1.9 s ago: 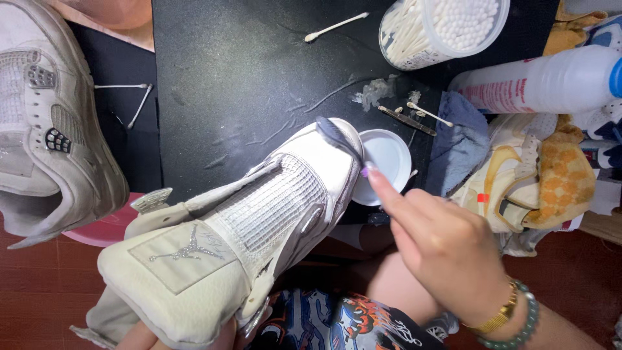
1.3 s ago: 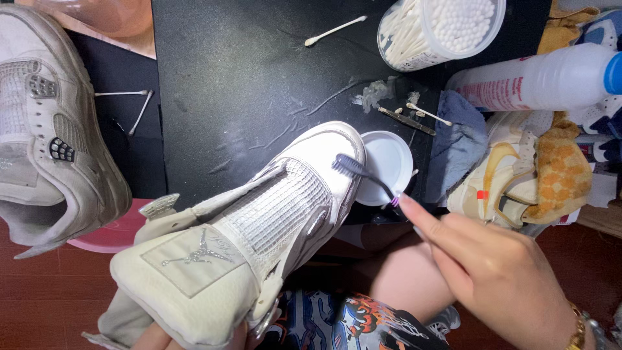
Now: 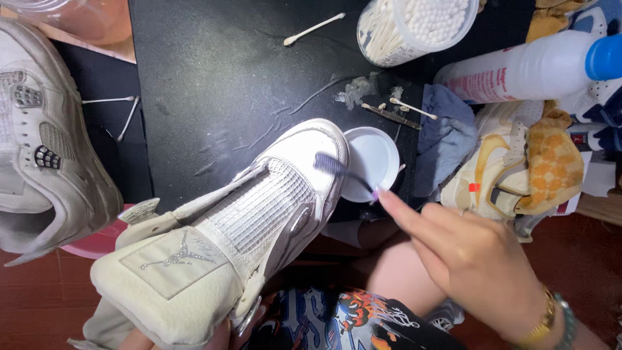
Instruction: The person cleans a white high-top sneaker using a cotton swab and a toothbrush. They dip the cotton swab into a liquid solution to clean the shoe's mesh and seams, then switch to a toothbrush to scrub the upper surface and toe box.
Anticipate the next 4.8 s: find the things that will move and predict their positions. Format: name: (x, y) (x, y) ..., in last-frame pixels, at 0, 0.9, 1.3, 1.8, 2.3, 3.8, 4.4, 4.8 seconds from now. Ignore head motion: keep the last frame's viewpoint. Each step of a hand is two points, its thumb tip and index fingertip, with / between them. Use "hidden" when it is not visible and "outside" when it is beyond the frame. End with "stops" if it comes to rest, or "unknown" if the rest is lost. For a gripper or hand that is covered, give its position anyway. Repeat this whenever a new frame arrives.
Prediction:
white high-top sneaker: (238, 231) (234, 214) (199, 200) (198, 175) (180, 164) (178, 165) (180, 163) (176, 161)
black and purple toothbrush: (376, 195) (341, 180) (411, 188) (409, 179) (378, 210) (331, 220) (361, 195) (345, 211)
left hand: (238, 284)/(216, 248) (227, 294)/(205, 258) (145, 249)/(121, 247) (86, 140)/(86, 127) (77, 104)/(83, 104) (83, 112)/(88, 119) (88, 107)/(86, 117) (80, 110)/(70, 122)
right hand: (413, 240)/(379, 188) (385, 231)/(349, 183) (426, 218)/(423, 187) (418, 208)/(413, 183) (394, 237)/(383, 211) (347, 244)/(343, 223) (362, 212)/(361, 188) (358, 232)/(357, 211)

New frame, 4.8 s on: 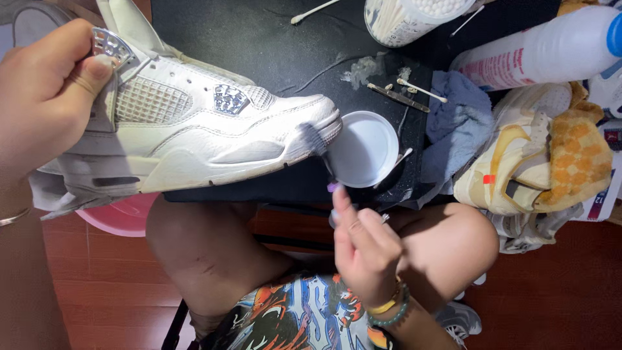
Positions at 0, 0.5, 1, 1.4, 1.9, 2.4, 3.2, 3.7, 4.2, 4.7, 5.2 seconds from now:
white high-top sneaker: (183, 123) (202, 109) (209, 109) (203, 108) (196, 125) (195, 137) (189, 123) (132, 113) (161, 132) (223, 152) (219, 159)
black and purple toothbrush: (333, 187) (313, 195) (357, 163) (354, 172) (347, 178) (361, 189) hidden hidden hidden hidden (419, 84)
left hand: (105, 62)/(98, 74) (122, 40)/(111, 55) (133, 40)/(124, 53) (127, 40)/(112, 56) (112, 76)/(112, 67) (111, 121)/(112, 103) (75, 121)/(70, 119) (67, 143)/(50, 136) (177, 170)/(151, 163) (277, 224)/(262, 217) (128, 237)/(59, 174)
right hand: (346, 212)/(342, 184) (331, 232)/(319, 198) (361, 193)/(360, 160) (360, 199)/(356, 165) (366, 211)/(354, 178) (364, 224)/(365, 191) (506, 276)/(512, 230) (474, 250)/(488, 200) (451, 244)/(477, 192) (431, 233)/(470, 179) (340, 141)/(385, 79)

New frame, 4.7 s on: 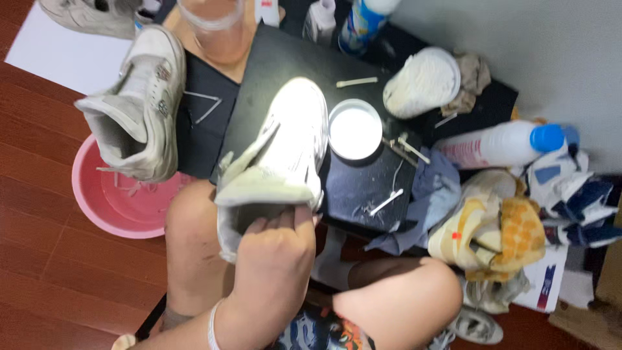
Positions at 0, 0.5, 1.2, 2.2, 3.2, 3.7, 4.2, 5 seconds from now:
black and purple toothbrush: hidden (413, 143) (417, 57) (330, 89) (341, 118) (321, 142) (335, 114) (324, 135)
round white plastic lid: (355, 129) (355, 129) (329, 94) (278, 47) (275, 46) (270, 38) (279, 60) (293, 61)
left hand: (312, 223)/(301, 217) (251, 200)/(235, 152) (238, 118)/(267, 41) (259, 86)/(276, 9) (287, 113)/(254, 9) (305, 105)/outside (288, 133)/(254, 16) (286, 117)/(290, 29)
right hand: (419, 244)/(446, 208) (351, 174)/(389, 136) (307, 148)/(360, 79) (339, 117)/(349, 119) (348, 144)/(348, 167) (332, 168)/(345, 167) (340, 136)/(350, 147) (334, 152)/(345, 162)

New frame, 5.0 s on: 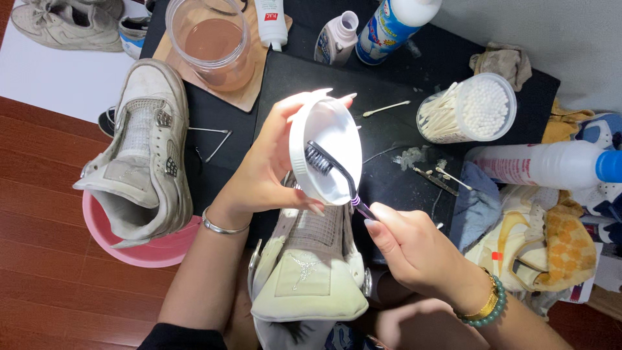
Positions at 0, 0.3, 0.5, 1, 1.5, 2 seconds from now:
black and purple toothbrush: (356, 201) (388, 204) (426, 210) (451, 245) (466, 262) (478, 295)
round white plastic lid: (327, 150) (313, 140) (293, 104) (306, 88) (315, 129) (315, 129)
left hand: (322, 216)/(316, 101) (319, 204)/(294, 89) (308, 152)/(274, 64) (312, 129)/(273, 46) (236, 269)/(273, 282) (291, 286)/(325, 253)
right hand: (371, 226)/(382, 231) (417, 226)/(422, 262) (451, 229)/(445, 266) (465, 266)/(455, 296) (479, 286)/(462, 312) (487, 327)/(464, 342)

